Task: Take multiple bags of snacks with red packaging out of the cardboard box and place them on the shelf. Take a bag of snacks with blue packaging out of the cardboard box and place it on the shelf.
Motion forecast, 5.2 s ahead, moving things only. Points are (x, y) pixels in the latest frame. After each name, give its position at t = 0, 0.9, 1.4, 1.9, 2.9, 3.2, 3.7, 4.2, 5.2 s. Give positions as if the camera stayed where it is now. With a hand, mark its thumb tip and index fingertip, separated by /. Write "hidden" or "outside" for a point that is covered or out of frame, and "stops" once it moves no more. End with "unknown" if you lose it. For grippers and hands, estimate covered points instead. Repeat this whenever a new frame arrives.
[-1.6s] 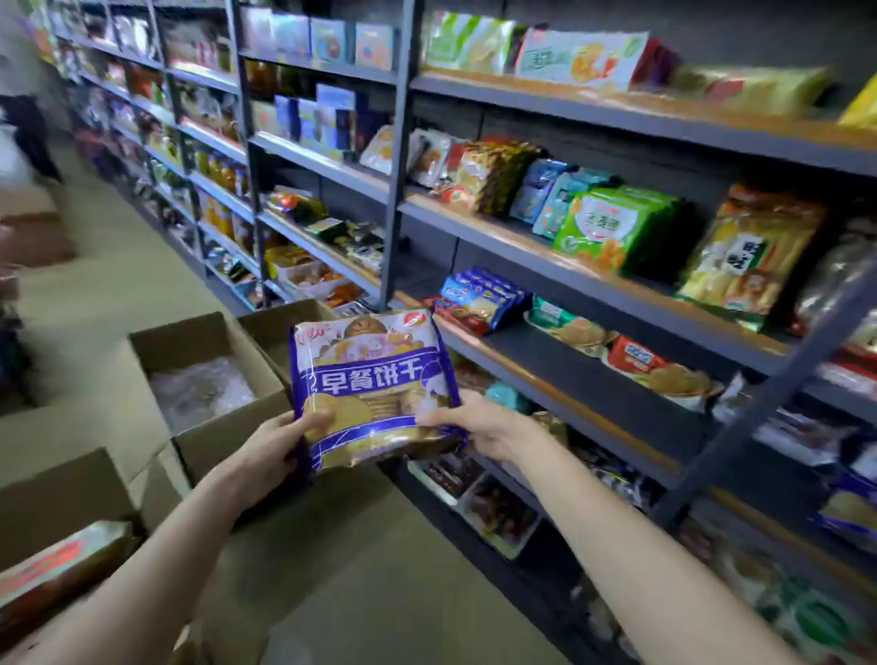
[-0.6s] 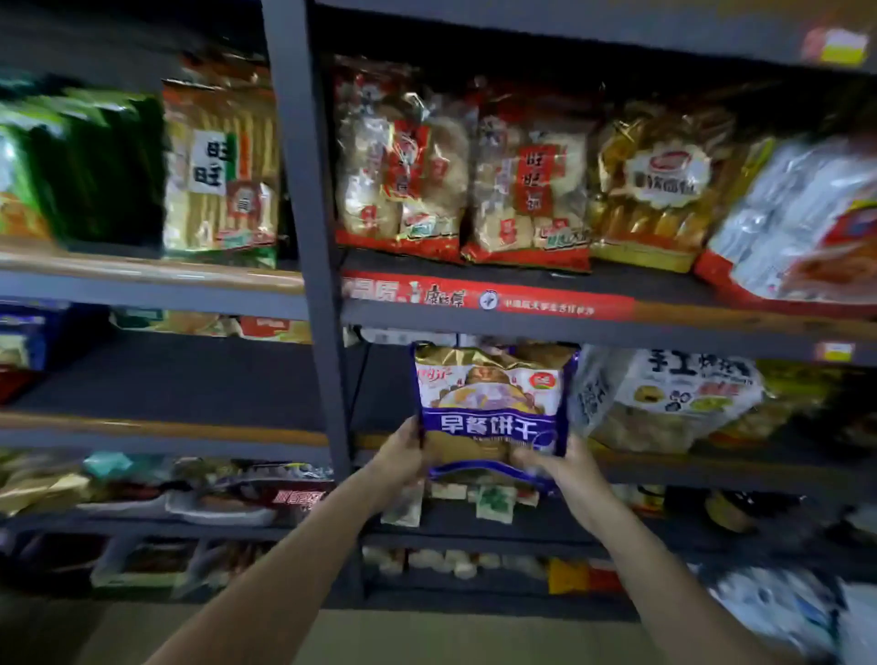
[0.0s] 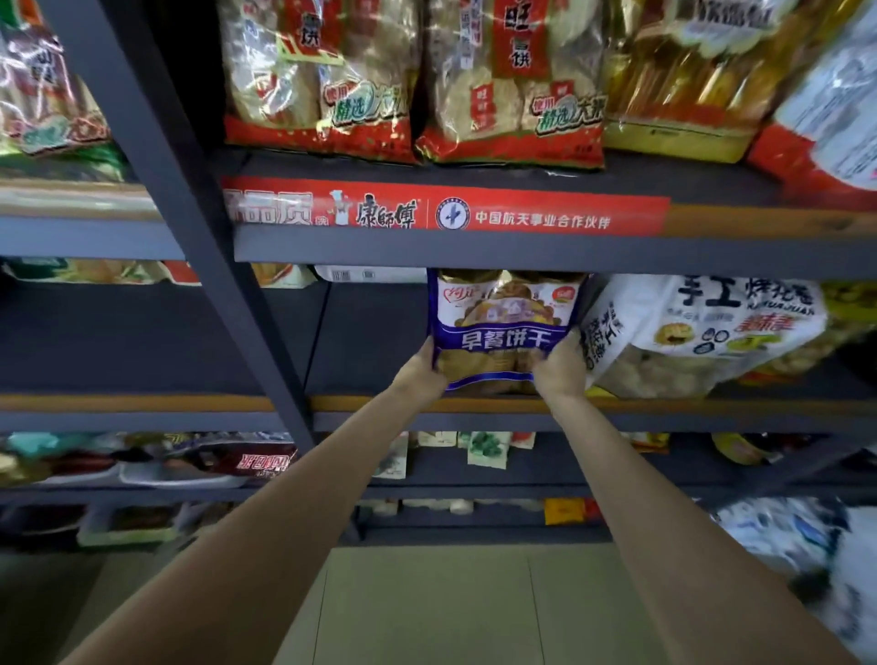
purple and gold biscuit bag: (502, 333) hidden hidden hidden (405, 352) stops
red and cream biscuit pack: hidden outside outside hidden outside outside (98, 299) (178, 291) hidden
right hand: (536, 350)/(576, 329) outside unknown

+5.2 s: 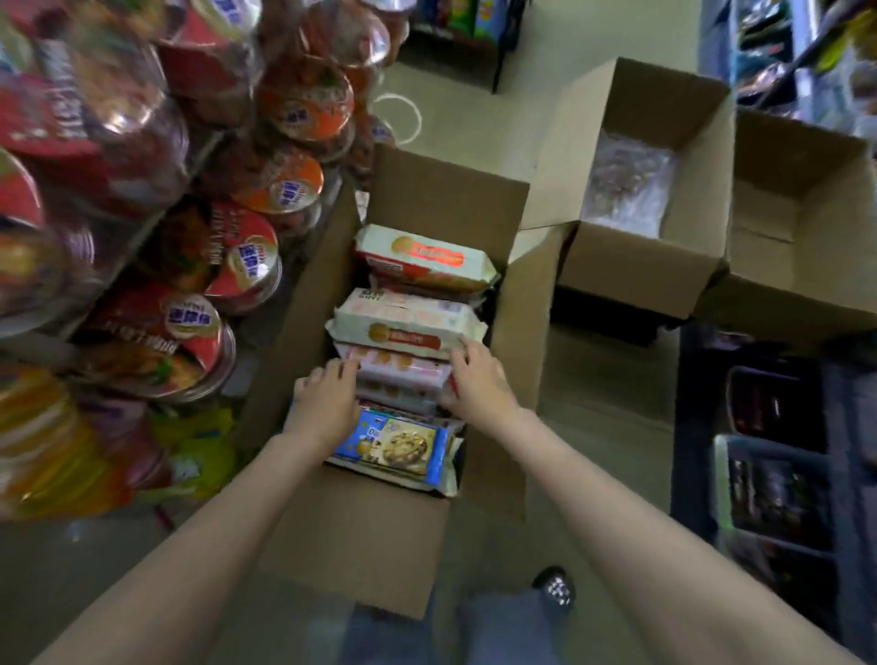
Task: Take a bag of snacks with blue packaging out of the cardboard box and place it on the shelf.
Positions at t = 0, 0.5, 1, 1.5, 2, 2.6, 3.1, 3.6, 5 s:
red and cream biscuit pack: (407, 324) (393, 331) (733, 421) outside outside outside outside stops
red and cream biscuit pack: (426, 261) (426, 261) (426, 261) (426, 261) (426, 261) (426, 261) (426, 261) (426, 261) outside
left hand: (355, 396)/(353, 359) (352, 373)/(358, 329) (642, 401)/(675, 332) outside outside outside outside (412, 410)/(403, 389) outside
right hand: (437, 396)/(449, 347) (414, 353)/(428, 310) (804, 444)/(776, 441) outside outside outside outside (587, 452)/(587, 395) outside

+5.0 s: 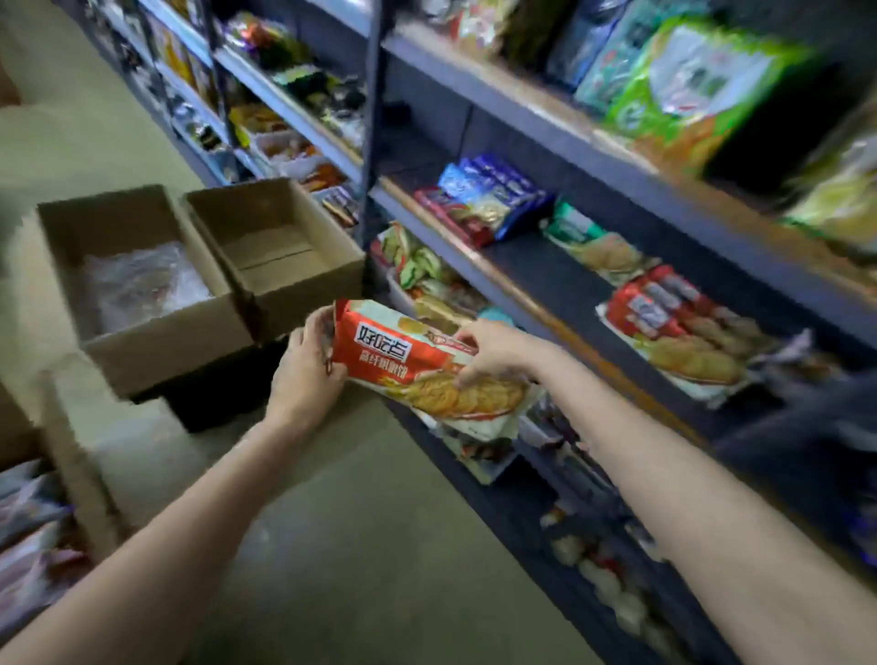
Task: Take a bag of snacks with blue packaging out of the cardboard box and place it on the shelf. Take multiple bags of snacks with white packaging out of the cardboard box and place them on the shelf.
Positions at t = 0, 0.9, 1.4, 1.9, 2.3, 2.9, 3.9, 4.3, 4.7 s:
red and cream biscuit pack: (428, 369) (661, 360) (681, 358) hidden hidden hidden (666, 361) stops
blue cookie pack: outside outside outside outside outside (54, 539) (506, 228) (462, 198) (471, 205)
left hand: (347, 361)/(333, 307) (620, 345)/(650, 311) (584, 359)/(583, 329) (150, 587)/(113, 581) outside outside (425, 202)/(428, 188) (439, 172)/(430, 154) (453, 177)/(439, 166)
right hand: (454, 387)/(457, 359) (690, 366)/(700, 343) (675, 366)/(676, 342) (341, 459)/(334, 440) outside/(42, 618) (60, 472)/(80, 479) (522, 255)/(534, 246) (474, 203)/(493, 206) (477, 211)/(490, 218)

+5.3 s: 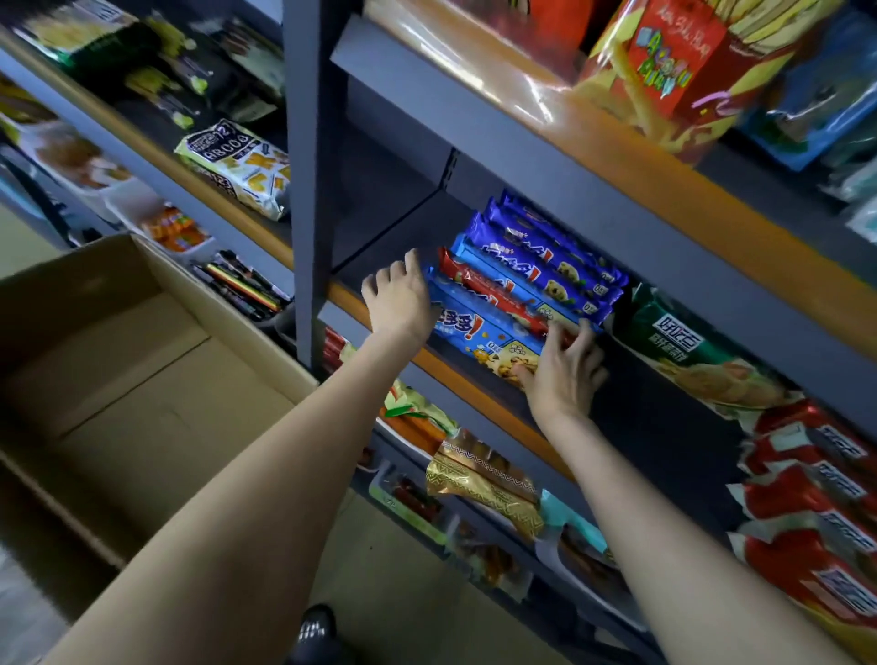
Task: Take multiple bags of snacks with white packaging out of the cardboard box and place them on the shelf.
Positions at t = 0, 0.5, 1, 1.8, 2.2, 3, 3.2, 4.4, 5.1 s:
dark red cookie pack: (504, 296) (519, 320) stops
left hand: (436, 301)/(408, 246) (359, 506)/(330, 461) outside unknown
right hand: (517, 367)/(552, 322) (459, 472)/(455, 429) outside outside unknown

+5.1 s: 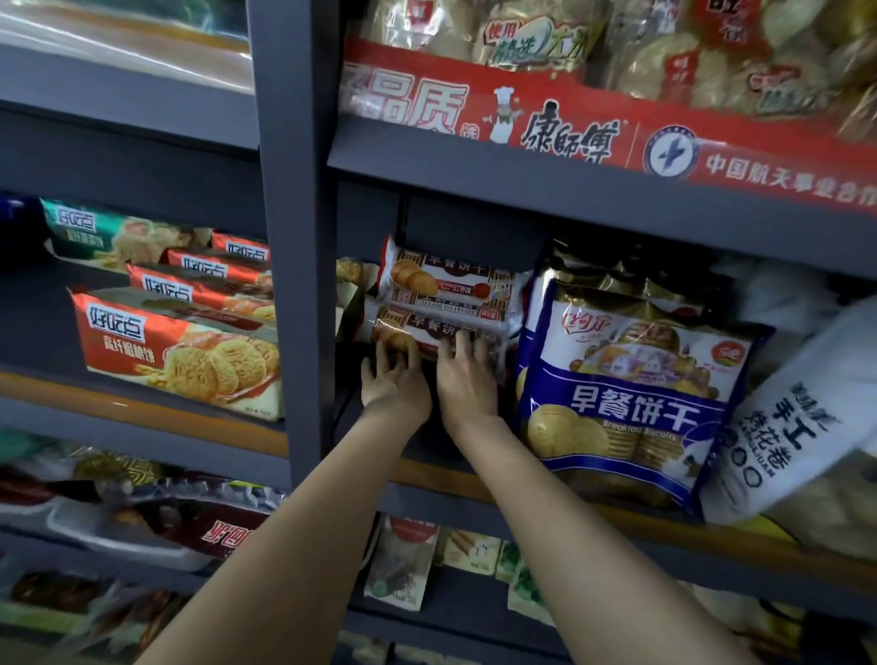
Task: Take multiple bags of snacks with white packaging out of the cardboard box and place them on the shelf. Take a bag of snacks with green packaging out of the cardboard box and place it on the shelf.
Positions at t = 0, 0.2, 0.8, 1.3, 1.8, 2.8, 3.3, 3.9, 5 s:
white and maroon biscuit pack: (436, 333) (434, 333) (434, 324) (434, 312) stops
white and maroon biscuit pack: hidden hidden hidden hidden hidden hidden hidden (474, 542) (418, 331)
left hand: (414, 383)/(407, 330) (415, 369)/(417, 311) (414, 373)/(412, 322) (155, 651)/(184, 624) unknown
right hand: (450, 373)/(447, 335) (453, 373)/(446, 338) (456, 349)/(464, 305) (276, 367)/(238, 343) unknown

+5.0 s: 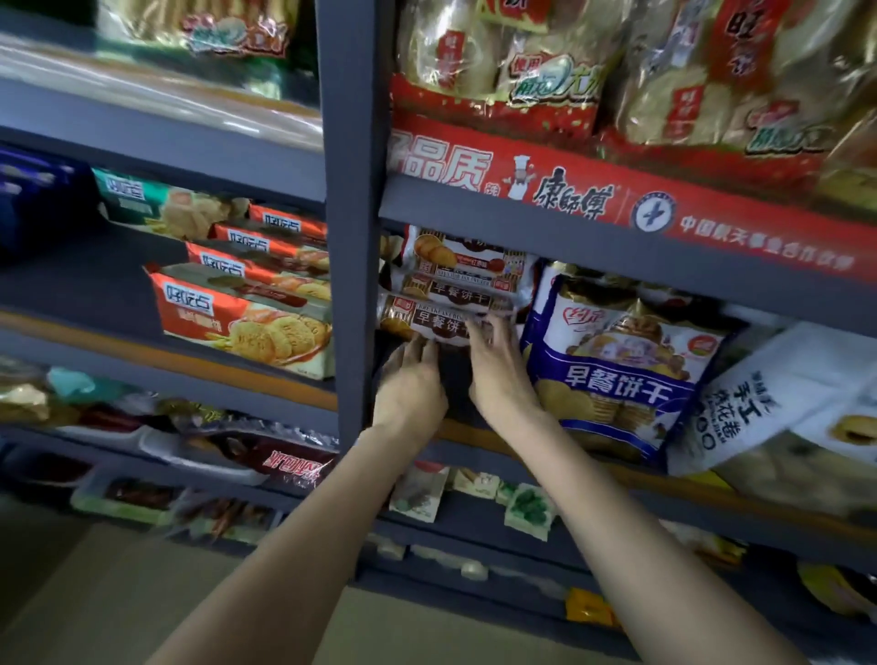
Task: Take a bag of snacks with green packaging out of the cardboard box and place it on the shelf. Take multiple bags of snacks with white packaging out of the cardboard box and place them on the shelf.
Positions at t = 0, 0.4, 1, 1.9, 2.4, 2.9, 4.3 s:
white and maroon biscuit pack: (438, 322) (452, 364) hidden hidden hidden hidden hidden
left hand: (429, 376)/(424, 330) outside unknown
right hand: (478, 374)/(469, 313) (271, 567)/(281, 531) unknown

